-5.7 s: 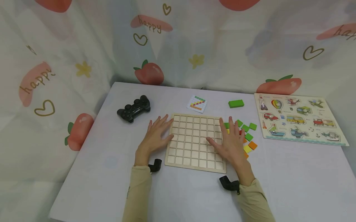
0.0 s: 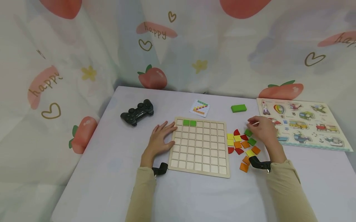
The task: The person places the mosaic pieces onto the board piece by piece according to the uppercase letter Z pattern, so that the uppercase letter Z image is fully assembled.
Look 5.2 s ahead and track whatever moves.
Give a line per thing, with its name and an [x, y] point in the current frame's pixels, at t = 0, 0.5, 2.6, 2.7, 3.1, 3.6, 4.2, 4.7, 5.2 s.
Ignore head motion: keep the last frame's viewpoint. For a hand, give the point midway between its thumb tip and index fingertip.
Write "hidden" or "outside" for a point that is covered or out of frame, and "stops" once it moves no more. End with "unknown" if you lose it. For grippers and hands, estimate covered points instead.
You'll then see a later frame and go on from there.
green square tile: [256, 130] [256, 130] [200, 124] stops
green square tile: [248, 133] [248, 133] [248, 133] [248, 133] [247, 131] [219, 120] [205, 124] stops
right hand: [252, 123] [261, 130] [250, 124] unknown

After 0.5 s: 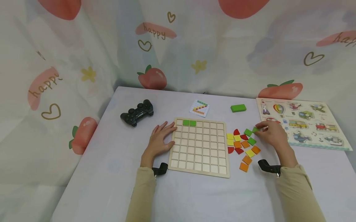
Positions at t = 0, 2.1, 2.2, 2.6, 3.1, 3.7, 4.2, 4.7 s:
green square tile: [255, 129] [199, 124] stops
green square tile: [248, 133] [248, 133] [248, 133] [247, 131] [218, 120] [205, 124] stops
right hand: [260, 130] [250, 124] unknown

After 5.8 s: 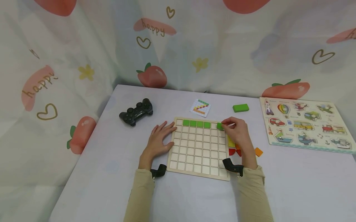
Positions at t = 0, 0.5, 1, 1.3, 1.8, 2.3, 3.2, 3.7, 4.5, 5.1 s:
green square tile: [220, 126] [213, 125] stops
yellow square tile: [231, 137] [231, 137] [231, 137] [231, 137] [232, 137] [214, 128] [207, 131] stops
yellow square tile: [231, 144] [231, 144] [231, 144] [231, 144] [231, 144] [231, 144] [231, 144] [231, 144] [210, 134] [199, 136]
right hand: [229, 124] [221, 125] [236, 127] [239, 135] [237, 137] [223, 127] [236, 133] [237, 141] [219, 132] [206, 135]

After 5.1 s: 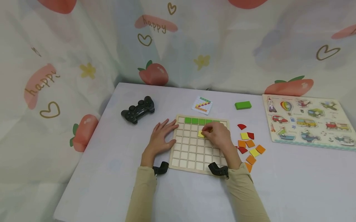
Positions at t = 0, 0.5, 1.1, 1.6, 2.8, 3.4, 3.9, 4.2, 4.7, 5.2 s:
yellow square tile: [245, 136] [245, 136] [242, 133] [238, 135] [233, 128] [193, 141] stops
yellow square tile: [255, 152] [255, 152] [255, 152] [255, 152] [255, 152] [255, 152] [255, 152] [255, 152] [252, 146] [251, 140]
orange square tile: [250, 144] [250, 144] [250, 144] [250, 144] [250, 144] [250, 144] [250, 144] [250, 143] [249, 141] [245, 135]
right hand: [208, 132] [221, 128] [247, 134] [246, 133] [236, 129] [201, 140] [212, 136] [242, 135] [260, 144] [258, 141]

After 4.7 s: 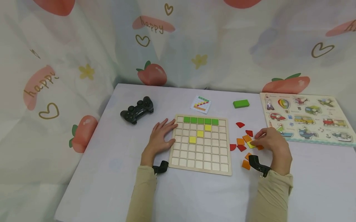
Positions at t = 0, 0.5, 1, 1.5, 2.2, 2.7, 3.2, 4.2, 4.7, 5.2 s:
yellow square tile: [251, 144] [250, 137] [223, 128] [187, 143] [184, 147] stops
red quarter-circle tile: [240, 125] [240, 125] [240, 125] [240, 125] [240, 125] [240, 125] [240, 124] [216, 124] [215, 128] [215, 128]
orange square tile: [247, 139] [243, 133] [242, 132] stops
right hand: [259, 141] [256, 138] [230, 128] [195, 141] [191, 146] [192, 143] [243, 122] [224, 124] [224, 125] [230, 124]

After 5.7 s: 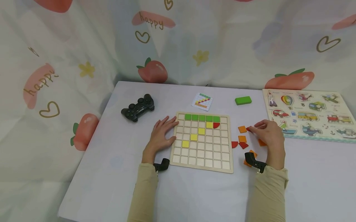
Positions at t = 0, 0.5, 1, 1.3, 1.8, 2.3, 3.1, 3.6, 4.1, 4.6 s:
red quarter-circle tile: [249, 129] [248, 128] [232, 122] [212, 130] [208, 132] [209, 131] [209, 131] [209, 131] hidden hidden
red quarter-circle tile: [234, 144] [234, 144] [234, 144] [234, 144] [234, 144] [234, 144] [234, 126] [227, 122] [204, 138] [200, 138]
right hand: [258, 128] [254, 129] [237, 123] [219, 129] [214, 130] [240, 134] [240, 126] [233, 124] [211, 136] [209, 134]

